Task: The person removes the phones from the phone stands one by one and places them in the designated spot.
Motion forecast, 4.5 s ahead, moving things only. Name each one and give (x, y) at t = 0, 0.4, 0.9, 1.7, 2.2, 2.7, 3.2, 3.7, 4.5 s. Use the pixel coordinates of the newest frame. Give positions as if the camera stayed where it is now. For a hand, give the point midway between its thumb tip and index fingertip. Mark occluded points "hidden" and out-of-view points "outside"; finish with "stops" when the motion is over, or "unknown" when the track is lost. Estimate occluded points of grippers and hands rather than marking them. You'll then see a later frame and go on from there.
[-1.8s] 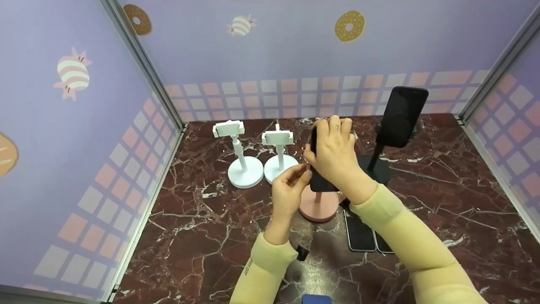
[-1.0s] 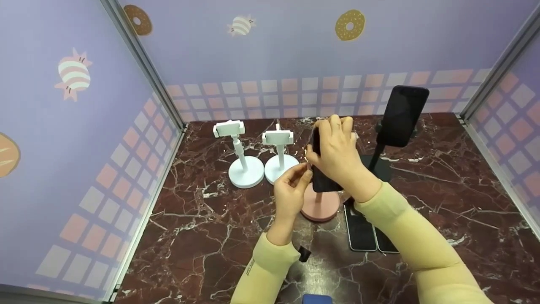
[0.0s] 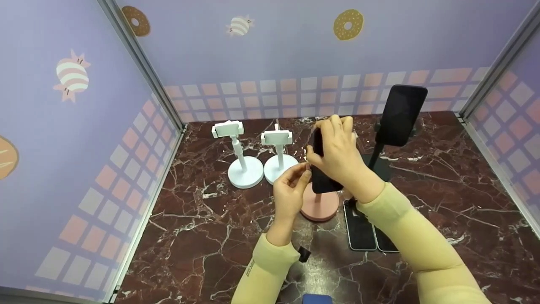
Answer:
black smartphone with dark case: (329, 160) (329, 160) (329, 161) (327, 164) (325, 166) (322, 168) (325, 170) (333, 171) (346, 173)
right hand: (311, 135) (312, 135) (314, 135) (313, 139) (311, 141) (309, 143) (312, 145) (322, 146) (335, 148)

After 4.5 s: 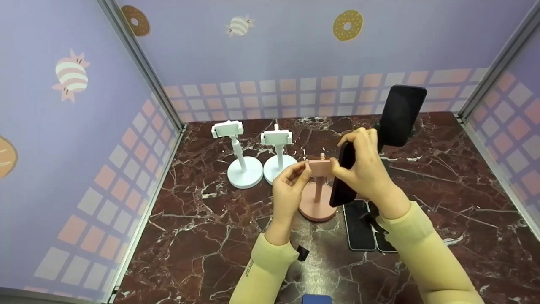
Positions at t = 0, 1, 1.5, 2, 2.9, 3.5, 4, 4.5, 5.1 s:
black smartphone with dark case: (346, 173) (366, 177) (379, 182) (393, 191) (408, 202) (412, 208) (414, 216) (412, 219) (411, 220)
pink phone stand: (319, 189) (319, 189) (319, 189) (319, 189) (319, 190) (319, 189) (318, 185) (320, 171) (320, 156)
left hand: (305, 164) (305, 164) (305, 164) (300, 164) (319, 173) (318, 174) (318, 170) (319, 155) (319, 141)
right hand: (335, 148) (356, 151) (369, 158) (383, 167) (394, 177) (394, 184) (395, 192) (392, 195) (391, 197)

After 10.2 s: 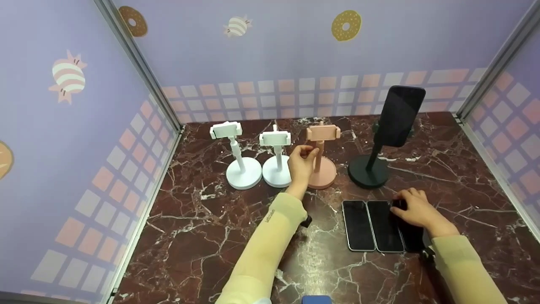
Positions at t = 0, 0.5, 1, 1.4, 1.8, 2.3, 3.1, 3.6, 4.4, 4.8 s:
dark green phone stand: (373, 155) (373, 155) (373, 155) (373, 155) (374, 156) (374, 156) (379, 158) (369, 174) (325, 195) (321, 198)
black smartphone: (399, 116) (399, 116) (399, 116) (399, 116) (400, 116) (401, 118) (407, 116) (397, 128) (340, 155) (334, 161)
left hand: (312, 145) (326, 150) (349, 144) (365, 131) (373, 123) (375, 123) (378, 124) (366, 138) (316, 165) (310, 170)
right hand: (389, 200) (391, 189) (403, 162) (411, 136) (409, 125) (408, 127) (413, 126) (405, 139) (353, 162) (345, 167)

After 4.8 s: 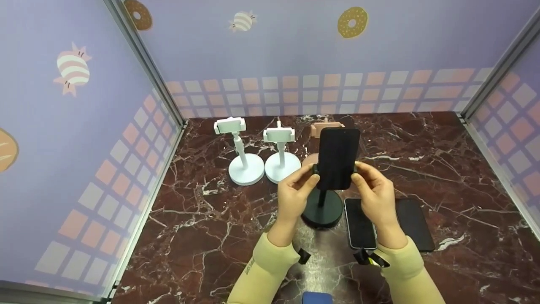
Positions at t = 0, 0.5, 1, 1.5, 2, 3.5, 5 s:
right hand: (349, 165) (349, 167) (351, 169) (351, 169) (356, 154) (311, 142) (326, 139)

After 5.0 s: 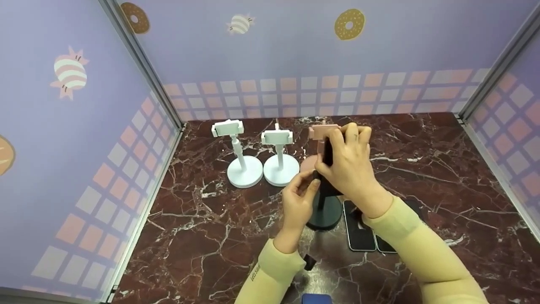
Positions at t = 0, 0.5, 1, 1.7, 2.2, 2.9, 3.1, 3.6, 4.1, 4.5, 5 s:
black smartphone: (338, 166) (339, 166) (340, 168) (340, 169) (337, 171) (334, 176) (334, 179) (344, 185) (362, 191) (379, 195) (394, 199)
right hand: (324, 142) (323, 143) (324, 144) (327, 144) (327, 145) (325, 151) (325, 154) (333, 161) (349, 167) (365, 170) (378, 175)

